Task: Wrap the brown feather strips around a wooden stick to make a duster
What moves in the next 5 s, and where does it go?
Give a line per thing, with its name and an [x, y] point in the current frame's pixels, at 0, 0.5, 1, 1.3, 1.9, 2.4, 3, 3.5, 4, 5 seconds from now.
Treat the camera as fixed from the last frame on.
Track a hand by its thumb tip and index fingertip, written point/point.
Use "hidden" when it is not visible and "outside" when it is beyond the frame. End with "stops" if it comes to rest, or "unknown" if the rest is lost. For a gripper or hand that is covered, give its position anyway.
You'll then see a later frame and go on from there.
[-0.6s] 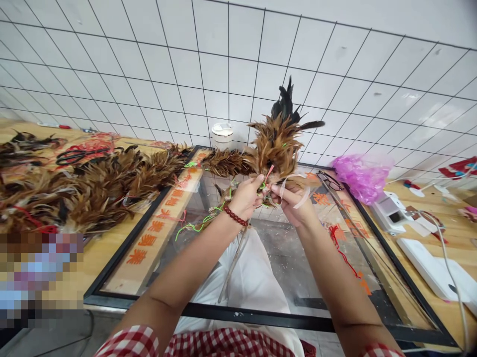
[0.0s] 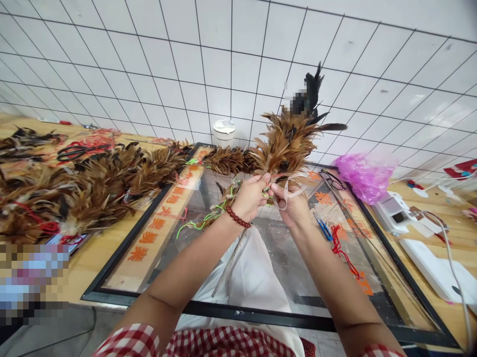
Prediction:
feather duster on wooden stick: [285, 147] [289, 144] [282, 141] [285, 150] [321, 180] [335, 212] [280, 136] [292, 138] [283, 142] [259, 129]
pale binding ribbon: [286, 194] [293, 193] [272, 192] [274, 184] [281, 186] [288, 195] [270, 165] [279, 198] [275, 189] [260, 186]
left hand: [272, 175]/[274, 182] [276, 178]/[271, 185] [270, 172]/[263, 179] [265, 180]/[266, 187] [273, 196]/[275, 194] [286, 211]/[292, 201] [261, 169]/[261, 178] [272, 172]/[275, 181] [266, 171]/[270, 178] [248, 161]/[252, 163]
right hand: [273, 184]/[276, 187] [283, 183]/[285, 180] [263, 196]/[262, 190] [277, 188]/[273, 189] [289, 183]/[286, 183] [296, 184]/[292, 185] [286, 189]/[281, 188] [277, 187]/[274, 190] [274, 186]/[278, 193] [257, 204]/[256, 206]

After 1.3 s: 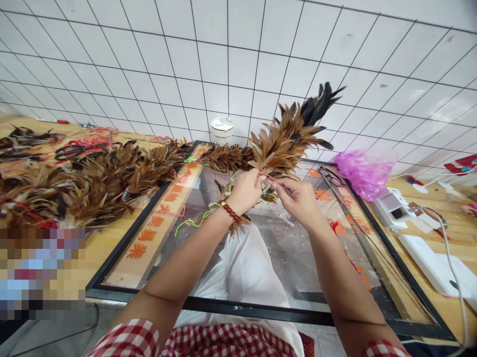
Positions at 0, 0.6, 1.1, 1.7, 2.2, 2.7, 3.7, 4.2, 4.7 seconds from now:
feather duster on wooden stick: [282, 147] [318, 176] [332, 208] [276, 132] [288, 134] [280, 138] [255, 126] [247, 122] [242, 126]
pale binding ribbon: [271, 180] [278, 183] [285, 192] [267, 162] [276, 195] [272, 186] [258, 183] [253, 179] [252, 174]
left hand: [262, 177]/[264, 184] [270, 193]/[272, 191] [283, 208]/[290, 197] [258, 166]/[258, 175] [268, 169]/[271, 177] [263, 168]/[267, 175] [245, 158]/[248, 160] stops
right hand: [274, 185]/[270, 186] [286, 180]/[283, 179] [293, 181]/[290, 182] [282, 185]/[278, 185] [273, 184]/[271, 187] [271, 183]/[275, 190] [255, 201]/[254, 203] [287, 202]/[279, 199] [275, 222]/[271, 223]

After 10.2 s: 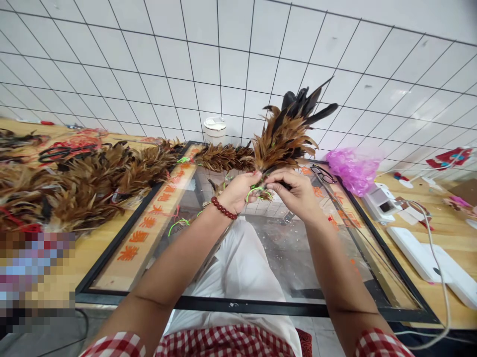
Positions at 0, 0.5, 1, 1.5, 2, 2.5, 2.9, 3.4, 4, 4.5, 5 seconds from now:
feather duster on wooden stick: [279, 147] [285, 146] [269, 137] [274, 146] [275, 146] [316, 170] [344, 194] [311, 158] [263, 125] [265, 128] [232, 108]
pale binding ribbon: hidden hidden hidden [267, 180] [273, 183] [284, 194] [293, 203] [287, 175] [264, 182] [269, 172] [245, 166]
left hand: [264, 173]/[263, 180] [272, 173]/[270, 185] [265, 165]/[252, 175] [265, 177]/[263, 183] [268, 178]/[260, 185] [273, 203]/[275, 201] [292, 222]/[296, 206] [283, 201]/[283, 200] [259, 161]/[263, 169] [253, 159]/[256, 166] [232, 145]/[235, 151]
right hand: [270, 184]/[264, 185] [275, 178]/[267, 182] [272, 174]/[271, 166] [270, 179]/[265, 179] [278, 186]/[275, 184] [282, 186]/[278, 186] [292, 193]/[294, 197] [297, 184]/[297, 176] [269, 182]/[267, 186] [277, 172]/[275, 180] [269, 199]/[264, 196]

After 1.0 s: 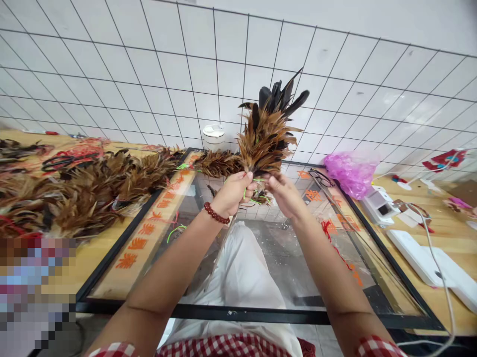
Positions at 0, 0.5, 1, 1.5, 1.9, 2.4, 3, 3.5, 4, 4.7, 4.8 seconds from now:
feather duster on wooden stick: [264, 145] [270, 152] [271, 153] [311, 175] [339, 199] [306, 164] [257, 134] [260, 136] [228, 118] [233, 125] [236, 127]
small brown feather strip: hidden hidden hidden hidden hidden hidden hidden [257, 199] [260, 197] [264, 206] [264, 205]
pale binding ribbon: hidden [264, 186] [270, 188] [281, 199] [289, 208] [281, 181] [260, 188] [265, 178] [241, 173] [245, 174] [245, 176]
left hand: [261, 171]/[249, 181] [262, 183]/[259, 188] [264, 184]/[257, 191] [270, 209]/[272, 206] [289, 228]/[293, 211] [280, 206]/[280, 206] [255, 167]/[258, 176] [249, 166]/[252, 173] [229, 153]/[232, 158] [235, 155]/[236, 161] [235, 159]/[238, 164]
right hand: [268, 180]/[267, 172] [266, 185]/[262, 185] [275, 191]/[272, 189] [278, 192]/[275, 192] [288, 198]/[291, 202] [291, 190]/[291, 182] [264, 188]/[263, 192] [273, 178]/[272, 185] [268, 204]/[263, 201] [263, 200]/[264, 199] [261, 197]/[263, 197]

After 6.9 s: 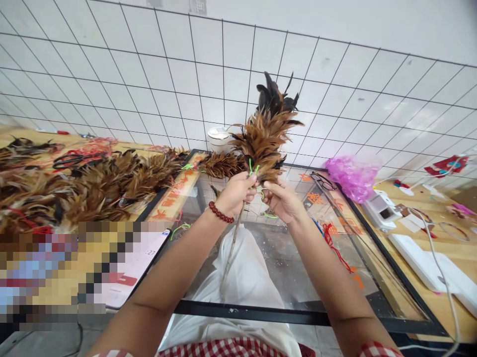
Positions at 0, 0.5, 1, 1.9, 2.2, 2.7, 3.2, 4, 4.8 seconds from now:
feather duster on wooden stick: [262, 143] [281, 153] [265, 141] [293, 157] [304, 151] [275, 142] [264, 139] [246, 141] [285, 155]
small brown feather strip: hidden hidden hidden hidden hidden [275, 208] [275, 208] [280, 210] [277, 182]
pale binding ribbon: hidden hidden [259, 191] [235, 180] [249, 181] [269, 182] [262, 184] [256, 182] hidden
left hand: [264, 176]/[256, 181] [274, 184]/[267, 189] [263, 172]/[252, 182] [273, 187]/[266, 197] [280, 190]/[286, 199] [267, 173]/[267, 186] [253, 168]/[257, 176] [243, 167]/[247, 172] [274, 184]/[272, 192]
right hand: [265, 186]/[268, 181] [270, 182]/[272, 178] [262, 188]/[258, 191] [275, 196]/[276, 203] [273, 194]/[276, 200] [272, 184]/[270, 189] [267, 187]/[263, 191] [274, 210]/[267, 212] [278, 187]/[267, 187]

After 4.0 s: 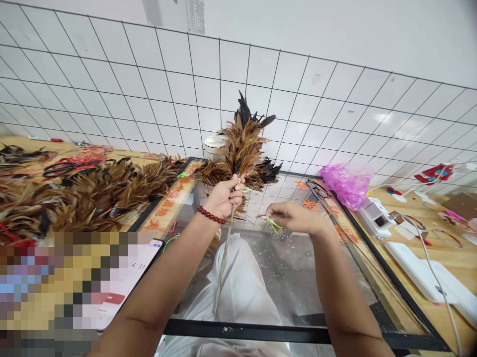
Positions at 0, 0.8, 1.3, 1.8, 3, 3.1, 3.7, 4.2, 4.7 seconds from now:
feather duster on wooden stick: [241, 151] [280, 164] [264, 157] [273, 157] [279, 152] [268, 152] [259, 161] [270, 170] [250, 178]
small brown feather strip: [276, 220] [272, 192] [262, 189] hidden hidden hidden hidden hidden hidden
pale binding ribbon: [252, 191] hidden hidden hidden hidden hidden [265, 189] [280, 207] [258, 212]
left hand: [239, 177]/[242, 182] [270, 193]/[268, 201] [261, 186]/[255, 195] [261, 196]/[259, 202] [267, 190]/[269, 200] [260, 185]/[264, 194] [257, 192]/[258, 193] [265, 200]/[273, 202] [245, 207]/[248, 209]
right hand: [271, 219]/[263, 221] [274, 196]/[263, 197] [266, 198]/[264, 192] [265, 197]/[260, 200] [263, 191]/[265, 198] [265, 186]/[264, 193] [262, 190]/[262, 192] [288, 199]/[284, 204] [270, 205]/[269, 211]

